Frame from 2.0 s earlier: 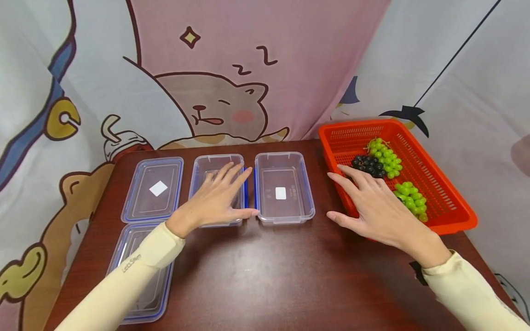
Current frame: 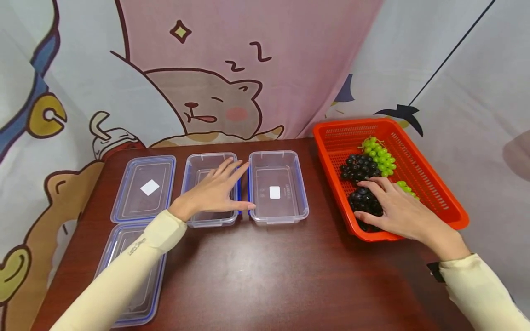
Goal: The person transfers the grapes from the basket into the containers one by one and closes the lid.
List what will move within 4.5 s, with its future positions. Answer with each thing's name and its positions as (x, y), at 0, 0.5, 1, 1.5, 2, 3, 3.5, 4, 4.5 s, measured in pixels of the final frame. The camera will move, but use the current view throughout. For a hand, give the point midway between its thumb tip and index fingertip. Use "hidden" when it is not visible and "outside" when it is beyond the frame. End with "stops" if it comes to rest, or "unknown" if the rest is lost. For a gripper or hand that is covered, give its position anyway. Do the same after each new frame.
bunch of black grapes: (366, 206) (366, 204) (366, 204) (367, 205) (371, 206) (377, 188) (366, 180) (347, 178) (319, 179)
right hand: (363, 200) (362, 202) (363, 203) (362, 201) (368, 199) (381, 176) (373, 167) (354, 164) (325, 165)

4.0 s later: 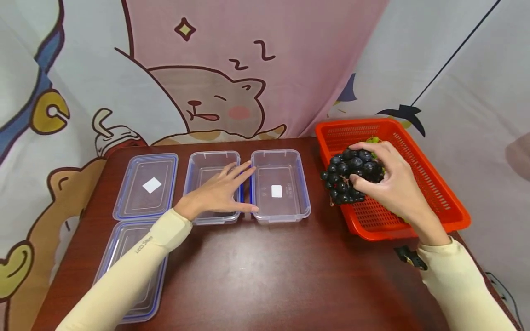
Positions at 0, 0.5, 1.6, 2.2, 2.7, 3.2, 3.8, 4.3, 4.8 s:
bunch of black grapes: (351, 177) (323, 178) (285, 186) (276, 193) (274, 199) (274, 199) (277, 199) (282, 200) (282, 200)
right hand: (357, 163) (329, 164) (290, 174) (281, 183) (278, 187) (275, 191) (282, 195) (290, 204) (293, 210)

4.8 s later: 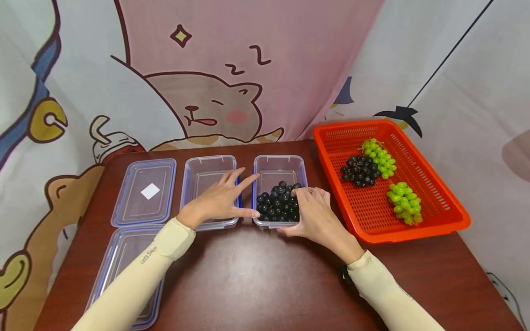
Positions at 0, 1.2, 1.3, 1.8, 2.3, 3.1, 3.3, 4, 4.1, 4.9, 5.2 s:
right hand: (292, 213) (292, 207) (292, 205) (303, 199) (317, 192) (349, 173) (355, 172) (369, 168) (371, 165) (375, 149) (367, 148)

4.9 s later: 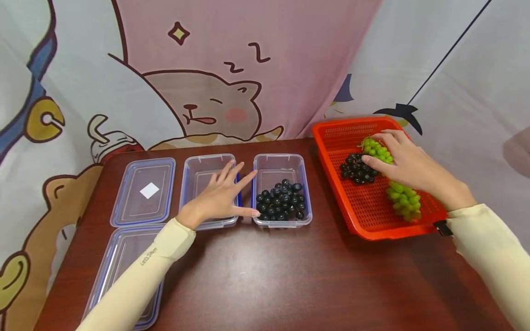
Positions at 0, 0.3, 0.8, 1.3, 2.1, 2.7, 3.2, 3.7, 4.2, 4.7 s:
bunch of black grapes: (358, 169) (358, 169) (358, 169) (358, 169) (354, 168) (353, 169) (357, 162) (367, 146) (359, 147) (339, 156)
right hand: (375, 147) (368, 146) (362, 145) (359, 155) (355, 171) (355, 174) (358, 165) (367, 147) (360, 145) (342, 152)

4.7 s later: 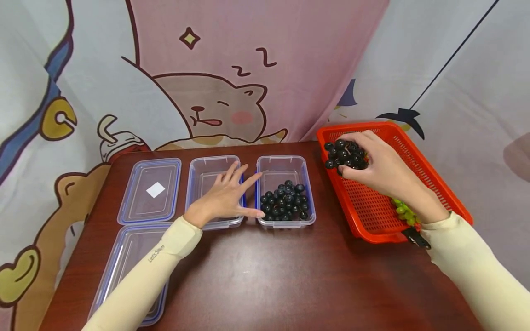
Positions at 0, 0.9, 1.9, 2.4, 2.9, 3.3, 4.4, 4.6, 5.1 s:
bunch of black grapes: (345, 155) (301, 166) (279, 163) (273, 166) (279, 168) (273, 174) (280, 175) (280, 175) (282, 179)
right hand: (346, 155) (303, 163) (283, 160) (278, 167) (272, 175) (275, 171) (268, 179) (269, 177) (275, 178)

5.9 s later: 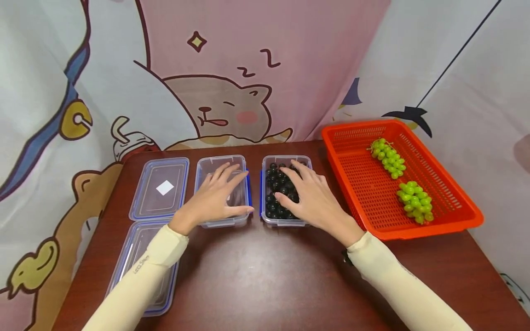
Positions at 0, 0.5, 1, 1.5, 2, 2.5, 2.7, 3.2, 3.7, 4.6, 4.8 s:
bunch of green grapes: (415, 202) (415, 202) (415, 202) (415, 202) (415, 202) (415, 202) (415, 202) (415, 202) (415, 202) (407, 198) (406, 190)
left hand: (255, 190) (244, 186) (230, 183) (219, 184) (214, 186) (211, 188) (209, 190) (208, 192) stops
right hand: (284, 182) (294, 181) (311, 175) (335, 171) (352, 171) (374, 169) (381, 171) (395, 175) (403, 181) (400, 198) (400, 189)

